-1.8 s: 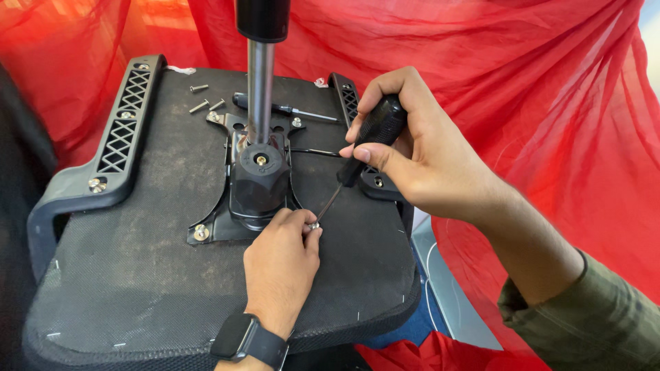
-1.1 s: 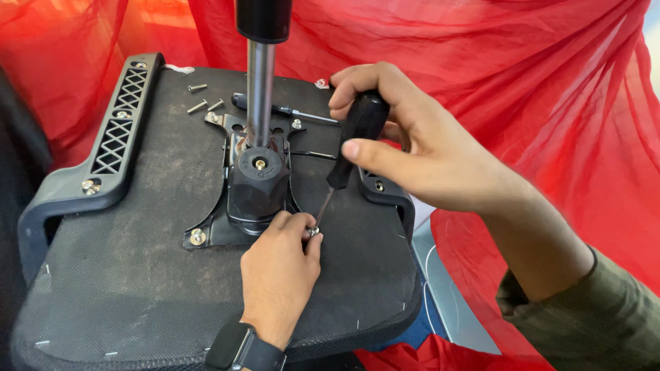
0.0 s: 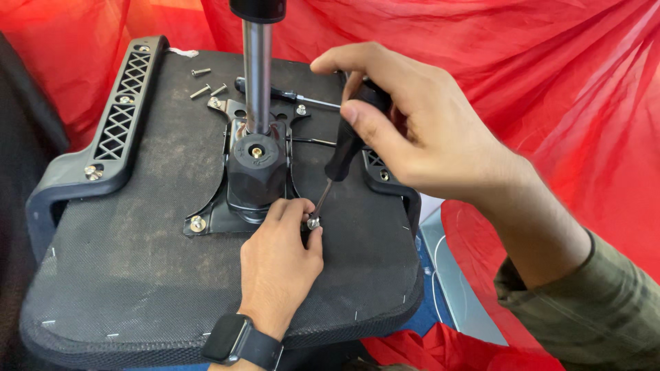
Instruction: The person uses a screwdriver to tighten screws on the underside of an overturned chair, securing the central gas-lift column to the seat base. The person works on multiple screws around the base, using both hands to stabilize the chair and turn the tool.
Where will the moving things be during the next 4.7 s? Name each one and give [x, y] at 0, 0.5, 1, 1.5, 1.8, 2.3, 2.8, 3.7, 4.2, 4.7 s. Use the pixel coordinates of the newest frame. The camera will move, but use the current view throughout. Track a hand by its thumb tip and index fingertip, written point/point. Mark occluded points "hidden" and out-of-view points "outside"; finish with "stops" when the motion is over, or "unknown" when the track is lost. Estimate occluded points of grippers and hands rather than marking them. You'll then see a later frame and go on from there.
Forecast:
black-handled screwdriver with dark shaft: [344, 150] [344, 151] [349, 149] [348, 151] [348, 150] [350, 153] [349, 154] [351, 151] [352, 160] [349, 165]
left hand: [318, 228]/[309, 209] [319, 226]/[310, 212] [321, 224]/[310, 211] [320, 229]/[309, 218] [320, 228]/[309, 217] [319, 228]/[311, 216] [317, 233]/[310, 215] [316, 234]/[310, 217] [317, 235]/[306, 210] [230, 231]/[168, 196]
right hand: [361, 114]/[335, 76] [333, 114]/[346, 97] [346, 108]/[338, 91] [328, 129]/[341, 86] [336, 126]/[335, 81] [355, 110]/[354, 100] [340, 125]/[318, 96] [351, 112]/[340, 80] [339, 141]/[342, 99] [344, 157]/[345, 114]

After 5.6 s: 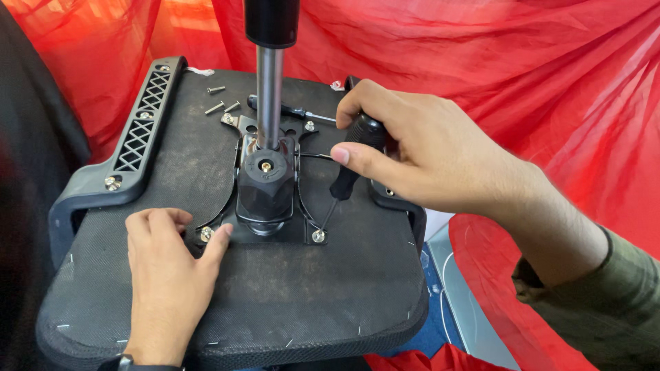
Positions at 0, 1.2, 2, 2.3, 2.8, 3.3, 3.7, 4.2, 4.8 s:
left hand: [222, 231]/[184, 217] [215, 234]/[207, 229] [212, 236]/[208, 213] [210, 242]/[216, 208] [328, 235]/[305, 223] [325, 237]/[314, 225] [321, 238]/[311, 211] [326, 236]/[317, 230] [321, 240]/[317, 231]
right hand: [341, 155]/[351, 125] [353, 154]/[316, 114] [335, 144]/[340, 115] [327, 153]/[328, 109] [339, 142]/[324, 98] [331, 147]/[344, 122] [338, 144]/[337, 117] [332, 143]/[321, 111] [352, 146]/[375, 145]

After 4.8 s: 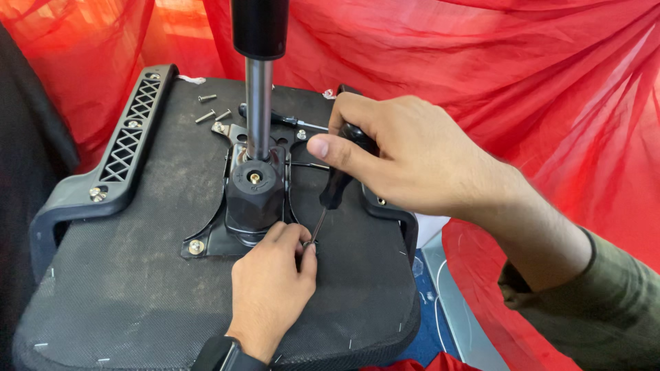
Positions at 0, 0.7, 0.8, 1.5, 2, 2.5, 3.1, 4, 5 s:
black-handled screwdriver with dark shaft: [337, 182] [339, 183] [337, 177] [338, 182] [350, 166] [352, 167] [332, 176] [320, 200] [314, 202]
black-handled screwdriver with silver shaft: [284, 120] [284, 120] [284, 120] [284, 120] [282, 111] [273, 110] [134, 71] [42, 210] [110, 199]
left hand: [312, 249]/[307, 240] [313, 250]/[309, 238] [313, 250]/[309, 240] [227, 258]/[212, 284] [252, 133]/[254, 126] [241, 108]/[238, 104] [74, 83]/[105, 83] [19, 186]/[0, 153] [106, 169]/[70, 134]
right hand: [341, 155]/[364, 154] [325, 162]/[345, 141] [325, 155]/[323, 125] [323, 158]/[339, 142] [348, 176]/[347, 138] [345, 178]/[355, 137] [323, 178]/[327, 136] [330, 195]/[317, 163] [313, 194]/[307, 169]

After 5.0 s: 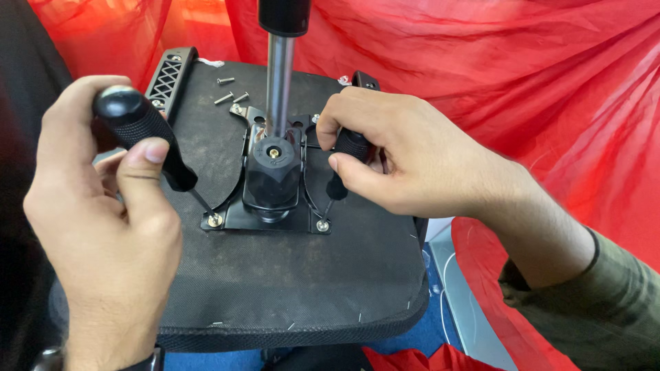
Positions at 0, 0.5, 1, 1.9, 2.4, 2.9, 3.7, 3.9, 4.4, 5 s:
black-handled screwdriver with dark shaft: [341, 175] [340, 174] [340, 172] [341, 177] [358, 162] [368, 157] [363, 170] stops
black-handled screwdriver with silver shaft: [165, 155] [162, 155] [163, 155] [169, 143] [184, 115] [248, 106] [201, 108] [174, 104] [193, 120] [177, 115]
left hand: [153, 133]/[125, 97] [152, 131]/[118, 86] [149, 134]/[118, 96] [217, 132]/[146, 83] [224, 84]/[173, 73] [277, 104]/[238, 74] [235, 94]/[193, 75] [209, 90]/[135, 54] [233, 103]/[192, 84] [205, 103]/[174, 88]
right hand: [341, 167]/[336, 143] [339, 166]/[331, 143] [341, 165]/[335, 137] [330, 171]/[353, 136] [354, 139]/[349, 116] [339, 130]/[344, 111] [355, 145]/[352, 115] [339, 156]/[363, 125] [349, 143]/[355, 121] [348, 154]/[329, 115]

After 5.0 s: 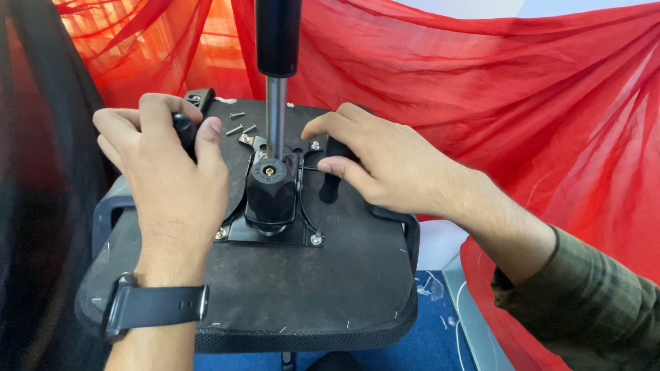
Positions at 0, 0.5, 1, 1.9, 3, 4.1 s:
black-handled screwdriver with dark shaft: [332, 180] [331, 186] [353, 165] [345, 176] [340, 170] [333, 173]
black-handled screwdriver with silver shaft: [188, 136] [188, 130] [185, 131] [199, 137] [194, 119] [205, 118]
left hand: [211, 129]/[188, 118] [209, 125]/[192, 110] [197, 132]/[177, 97] [215, 140]/[193, 99] [205, 126]/[187, 89] [215, 90]/[213, 104]
right hand: [316, 164]/[305, 135] [316, 167]/[309, 145] [353, 160]/[355, 128] [360, 183]/[342, 165] [332, 150]/[329, 128] [329, 147]/[338, 140]

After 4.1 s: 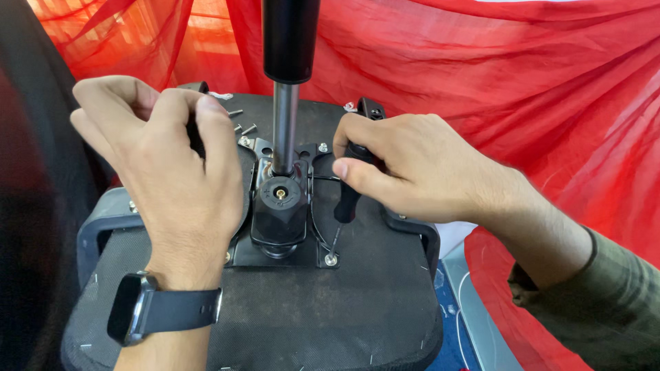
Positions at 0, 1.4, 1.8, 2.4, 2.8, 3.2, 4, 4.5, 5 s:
black-handled screwdriver with silver shaft: [196, 139] [184, 153] [153, 156] [164, 164] [168, 160] [169, 157] [164, 142] [171, 144] [163, 143]
left hand: [208, 105]/[205, 121] [164, 151]/[172, 123] [169, 153]/[166, 129] [189, 155]/[163, 134] [176, 168]/[169, 142] [193, 147]/[151, 140] [191, 132]/[137, 124] [182, 125]/[170, 122] [167, 109]/[149, 131]
right hand: [346, 167]/[354, 156] [352, 178]/[350, 144] [362, 192]/[357, 153] [361, 199]/[355, 169] [365, 200]/[359, 168] [367, 203]/[354, 171] [348, 206]/[359, 172] [348, 204]/[356, 169] [349, 194]/[361, 162]

